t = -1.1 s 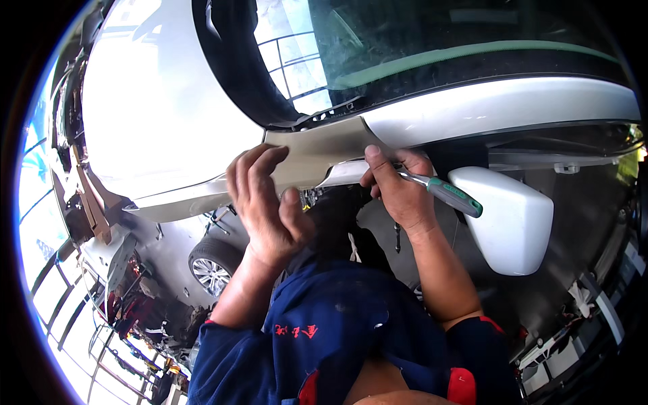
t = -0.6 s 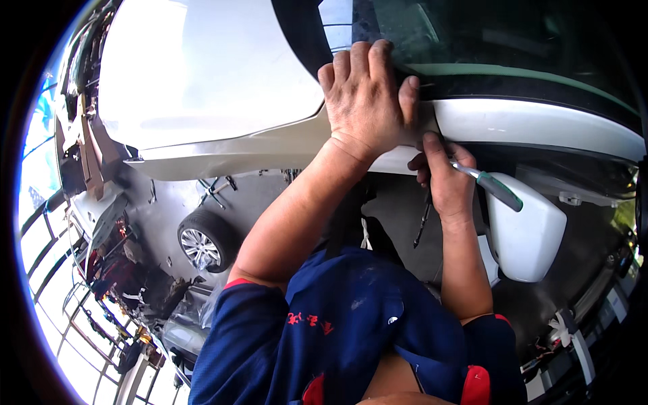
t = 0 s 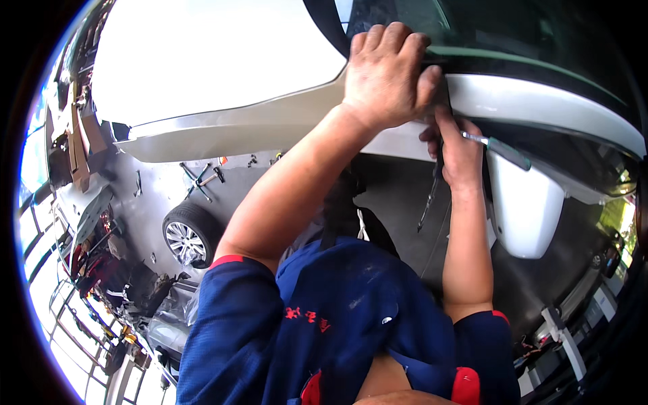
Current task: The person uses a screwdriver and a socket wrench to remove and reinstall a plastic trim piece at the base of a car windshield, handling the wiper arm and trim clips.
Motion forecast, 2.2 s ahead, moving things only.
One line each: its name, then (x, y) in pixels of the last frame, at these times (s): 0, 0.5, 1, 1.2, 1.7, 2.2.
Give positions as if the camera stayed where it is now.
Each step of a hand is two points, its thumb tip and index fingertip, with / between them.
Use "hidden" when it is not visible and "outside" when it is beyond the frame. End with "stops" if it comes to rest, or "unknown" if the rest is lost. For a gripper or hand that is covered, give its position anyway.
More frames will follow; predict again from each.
green-handled socket wrench with long extension: (489, 143) (463, 173) (460, 192) (466, 175) (432, 183) (391, 233)
left hand: (426, 73)/(419, 42) (335, 74)/(345, 41) (336, 63)/(329, 47) (335, 66)/(327, 48) (332, 51)/(330, 34) (337, 36)/(331, 30)
right hand: (439, 106)/(430, 123) (417, 144)/(408, 160) (419, 166)/(413, 174) (425, 140)/(416, 142) (402, 164)/(398, 167) (373, 237)/(375, 244)

